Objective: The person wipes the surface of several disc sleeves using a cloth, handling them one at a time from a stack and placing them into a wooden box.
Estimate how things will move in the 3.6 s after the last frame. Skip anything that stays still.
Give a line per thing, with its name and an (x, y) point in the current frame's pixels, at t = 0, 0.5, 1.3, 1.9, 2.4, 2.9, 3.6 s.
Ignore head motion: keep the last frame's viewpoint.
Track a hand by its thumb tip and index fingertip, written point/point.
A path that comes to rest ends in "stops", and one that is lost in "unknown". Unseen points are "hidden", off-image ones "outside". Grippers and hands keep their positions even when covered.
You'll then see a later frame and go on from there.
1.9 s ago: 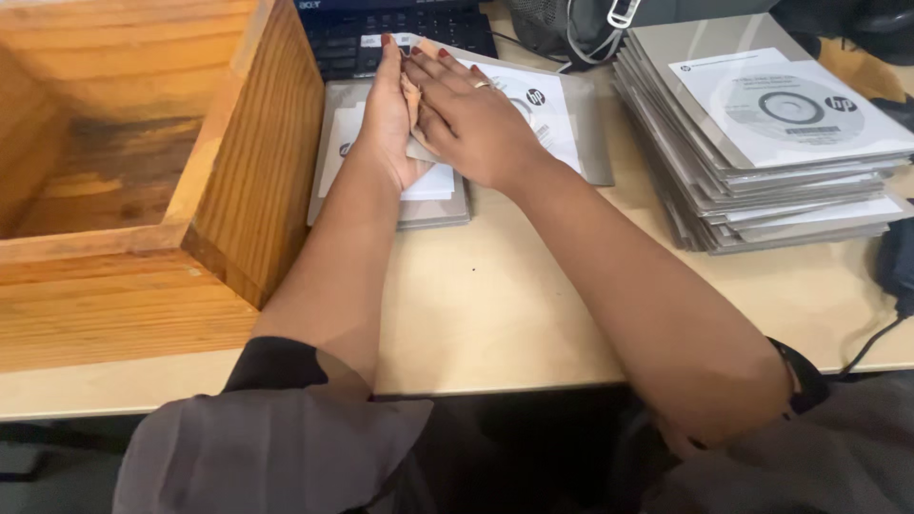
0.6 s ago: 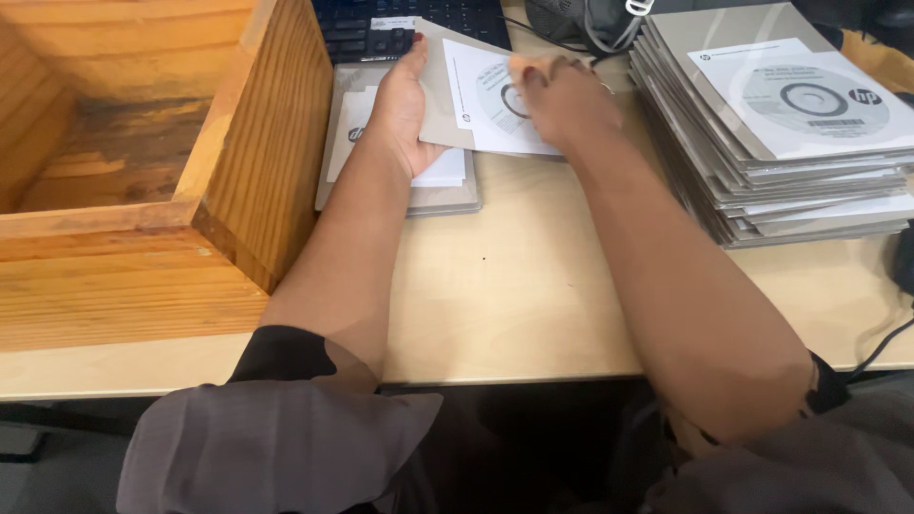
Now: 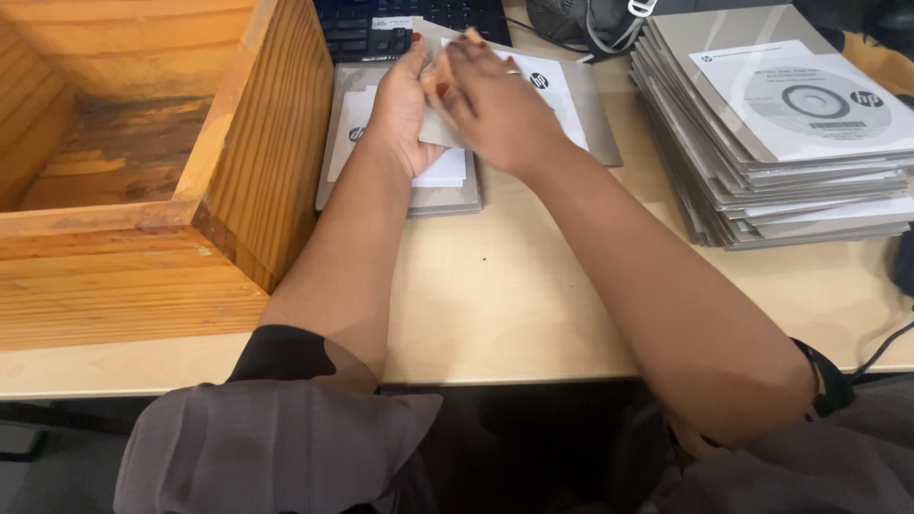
orange cloth: (436, 74) (452, 97) (474, 78) (520, 70) (535, 70) (455, 89) (506, 145)
grey HP disc sleeve: (523, 94) (498, 80) (506, 110) (505, 99) (480, 77) (471, 77) (467, 80)
left hand: (418, 38)/(462, 57) (405, 38)/(459, 45) (454, 65)/(470, 56) (447, 57)/(462, 55) (417, 42)/(443, 39) (408, 42)/(432, 36) (391, 41)/(435, 42)
right hand: (449, 93)/(454, 46) (469, 129)/(434, 85) (497, 81)/(480, 36) (538, 70)/(534, 52) (547, 70)/(568, 48) (471, 98)/(484, 48) (500, 142)/(471, 119)

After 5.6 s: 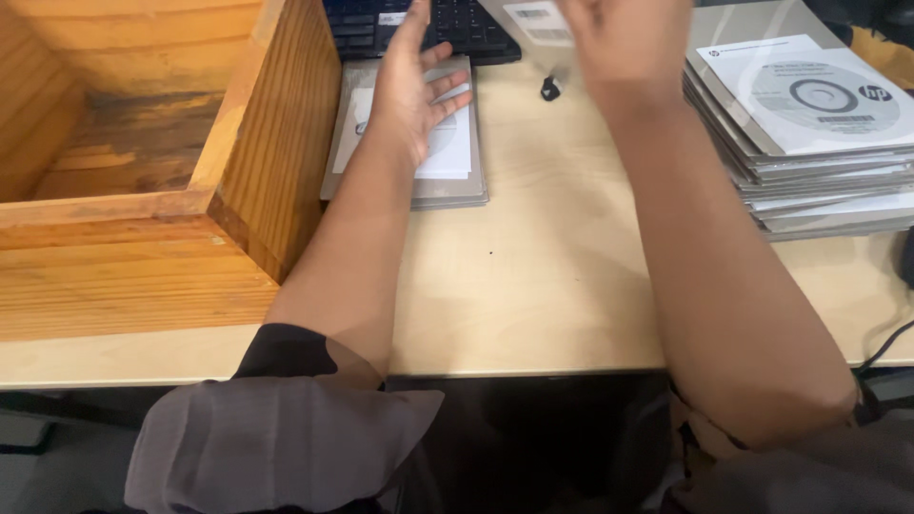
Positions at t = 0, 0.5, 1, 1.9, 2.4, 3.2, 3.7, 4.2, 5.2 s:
orange cloth: hidden (625, 44) (512, 13) (494, 31) (511, 45) (532, 62) (528, 166) (527, 167) (510, 94)
grey HP disc sleeve: hidden (557, 72) (534, 92) (517, 73) (541, 40) (483, 87) (435, 128) (414, 134) (398, 133)
left hand: (418, 2)/(420, 16) (463, 3)/(505, 24) (470, 23)/(495, 40) (459, 1)/(495, 1) (472, 12)/outside (476, 98)/(456, 56) (484, 109)/(477, 76) (481, 113)/(468, 90) (477, 135)/(463, 93)

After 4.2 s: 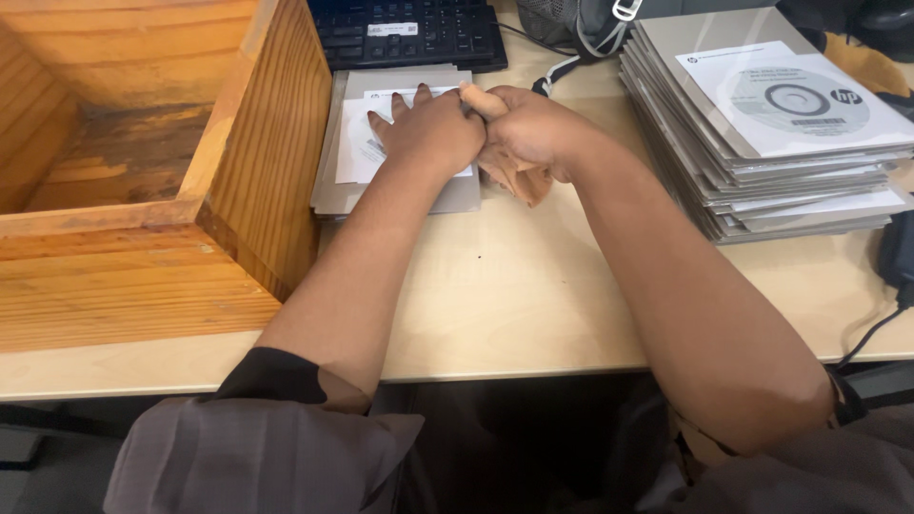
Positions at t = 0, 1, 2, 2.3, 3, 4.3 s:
orange cloth: (517, 171) (499, 99) (750, 97) (747, 95) (686, 67) (515, 53)
grey HP disc sleeve: (403, 140) (377, 141) stops
grey HP disc sleeve: (777, 83) (777, 83) (777, 83) (772, 84) (693, 62) (520, 127)
left hand: (471, 117)/(458, 95) (467, 140)/(453, 98) (475, 145)/(452, 98) (477, 145)/(452, 102) (486, 45)/(488, 52) (414, 19)/(466, 39)
right hand: (473, 141)/(462, 128) (488, 121)/(500, 117) (646, 98)/(695, 22) (652, 96)/(667, 70) (596, 36)/(591, 29) (537, 36)/(535, 22)

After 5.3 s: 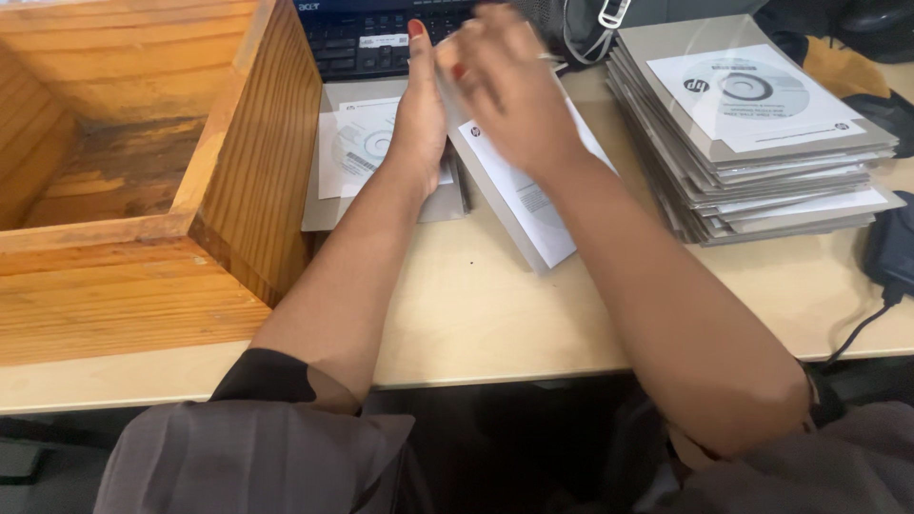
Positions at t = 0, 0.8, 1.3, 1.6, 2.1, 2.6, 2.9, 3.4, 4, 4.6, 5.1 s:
orange cloth: (450, 57) (523, 65) (537, 79) (468, 52) (466, 60) (478, 45) (467, 45) (446, 130) (473, 97) (492, 67) (477, 87)
grey HP disc sleeve: (517, 150) (492, 113) (485, 101) (501, 123) (503, 128) (517, 132) (515, 129) (412, 76) (444, 100) (484, 128) (432, 91)
left hand: (411, 33)/(458, 49) (377, 24)/(432, 46) (358, 23)/(420, 15) (387, 30)/(451, 27) (388, 43)/(451, 46) (391, 41)/(466, 40) (383, 42)/(443, 43) (288, 62)/(343, 35) (316, 54)/(368, 35) (361, 30)/(428, 32) (285, 56)/(326, 44)
right hand: (467, 75)/(466, 32) (530, 48)/(532, 51) (545, 41)/(556, 54) (475, 74)/(480, 20) (488, 83)/(482, 33) (452, 107)/(431, 63) (445, 116)/(411, 69) (429, 152)/(397, 115) (468, 108)/(453, 76) (502, 67)/(499, 11) (483, 92)/(461, 40)

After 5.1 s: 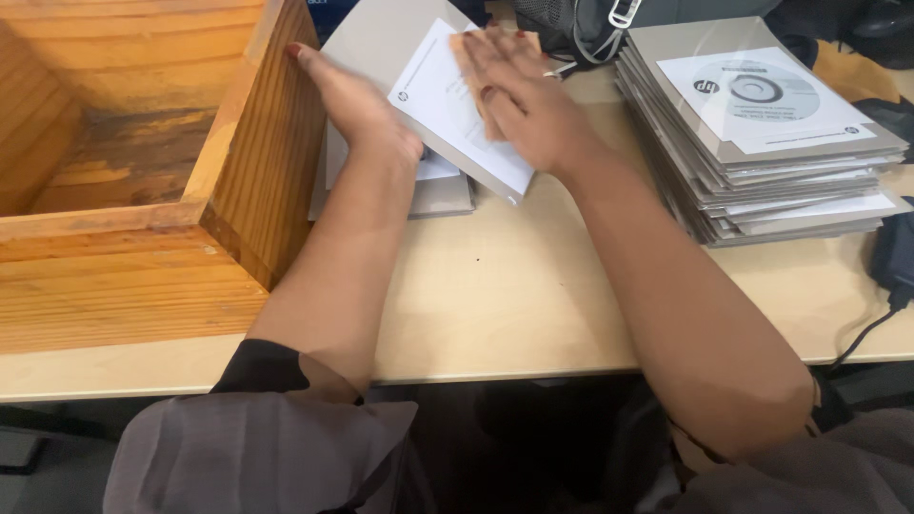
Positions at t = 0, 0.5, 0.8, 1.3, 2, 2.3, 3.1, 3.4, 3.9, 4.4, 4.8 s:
orange cloth: (486, 86) (439, 106) (445, 51) (594, 15) (550, 34) (473, 61) (475, 46) (470, 46) (424, 73) (467, 91) (448, 60)
grey HP disc sleeve: (440, 89) (432, 67) (409, 16) (476, 58) (485, 116) (496, 136) (511, 145) (513, 144) (453, 101) (434, 97) (491, 128)
left hand: (293, 52)/(334, 41) (293, 58)/(349, 33) (301, 21)/(353, 0) (347, 1)/(392, 0) (381, 37)/(407, 9) (401, 44)/(432, 17) (420, 39)/(460, 14) (408, 35)/(459, 12) (329, 52)/(362, 19) (317, 54)/(347, 20) (381, 47)/(422, 22)
right hand: (491, 90)/(470, 38) (457, 152)/(418, 72) (482, 68)/(448, 22) outside/(578, 26) (554, 25)/outside (449, 103)/(442, 51) (462, 89)/(452, 38) (446, 101)/(433, 46) (428, 126)/(393, 81) (462, 109)/(450, 63) (445, 114)/(420, 64)

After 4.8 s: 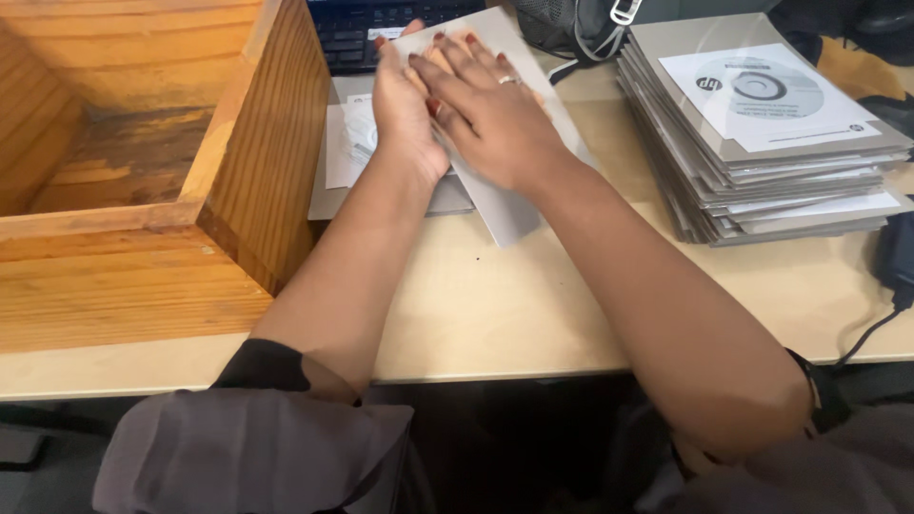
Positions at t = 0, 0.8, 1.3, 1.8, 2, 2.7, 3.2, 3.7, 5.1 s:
orange cloth: (450, 57) (490, 57) (486, 111) (494, 143) (493, 147) (489, 177) (518, 197) (515, 195) (442, 90)
grey HP disc sleeve: (493, 126) (466, 108) (436, 100) (431, 98) (430, 96) (431, 97) (438, 99) (438, 100) (400, 44)
left hand: (383, 44)/(424, 19) (354, 40)/(396, 8) (321, 56)/(348, 17) (315, 58)/(339, 21) (316, 57)/(340, 19) (317, 54)/(346, 18) (324, 58)/(351, 22) (325, 56)/(352, 21) (312, 24)/outside
right hand: (446, 111)/(421, 61) (501, 70)/(501, 24) (486, 100)/(496, 64) (480, 106)/(512, 88) (477, 112)/(498, 106) (460, 174)/(462, 151) (505, 212)/(492, 180) (503, 216)/(491, 175) (474, 116)/(431, 55)

